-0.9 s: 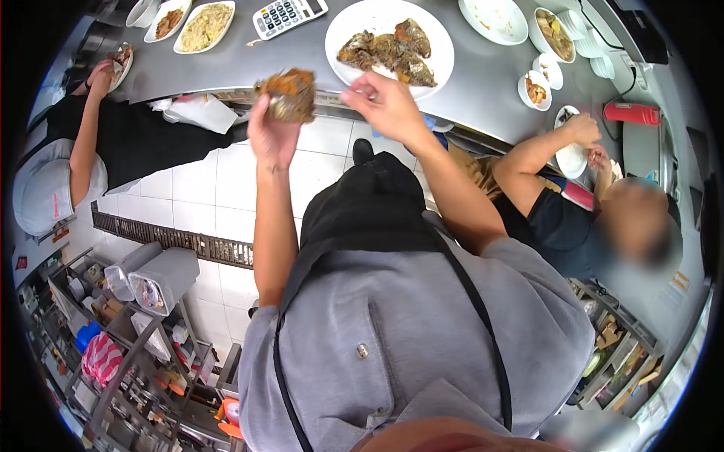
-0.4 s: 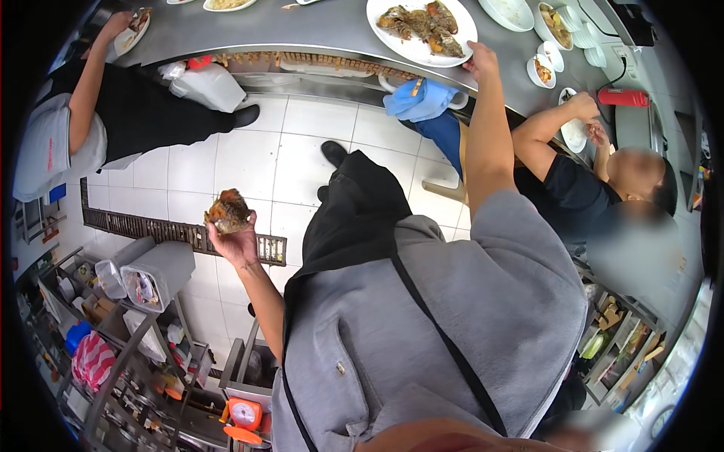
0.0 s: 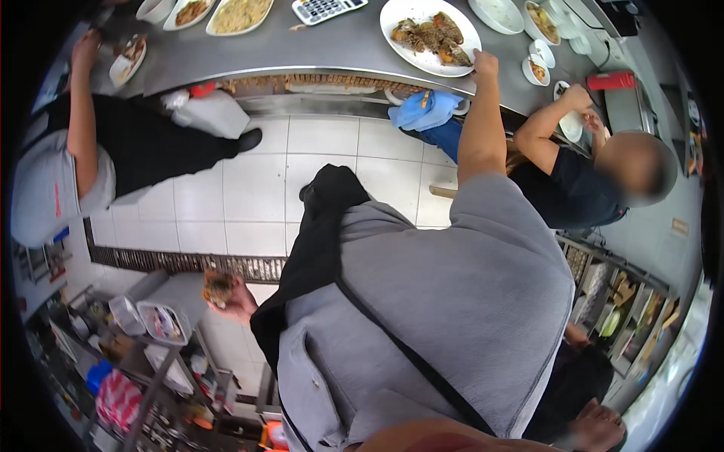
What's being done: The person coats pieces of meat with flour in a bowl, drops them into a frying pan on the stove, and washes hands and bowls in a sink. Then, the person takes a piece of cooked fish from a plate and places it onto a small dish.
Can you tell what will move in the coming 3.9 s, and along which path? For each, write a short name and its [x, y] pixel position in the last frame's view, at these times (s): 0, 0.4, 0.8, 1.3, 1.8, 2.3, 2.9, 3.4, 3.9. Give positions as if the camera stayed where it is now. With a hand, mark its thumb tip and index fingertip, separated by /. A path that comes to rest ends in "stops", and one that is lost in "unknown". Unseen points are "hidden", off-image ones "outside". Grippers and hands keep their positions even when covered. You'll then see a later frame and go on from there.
large piece of fried fish: [218, 288] [204, 307] [156, 336] [118, 339] [106, 330] [76, 339] [87, 384] stops
large white plate of fried fish: [430, 35] [422, 29] [249, 122] hidden hidden hidden hidden hidden hidden
left hand: [209, 302]/[206, 282] [195, 317]/[195, 304] [157, 350]/[150, 333] [122, 349]/[119, 335] [110, 336]/[111, 328] [78, 342]/[80, 340] [87, 386]/[92, 387] [92, 383]/[96, 394] [60, 318]/[62, 314]
right hand: [473, 48]/[473, 49] [480, 56]/[488, 56] [216, 222]/[214, 211] [147, 257]/[145, 249] [73, 261]/[71, 256] [78, 241]/[79, 236] [52, 263]/[53, 262] [61, 273]/[62, 273] [58, 291]/[60, 284]

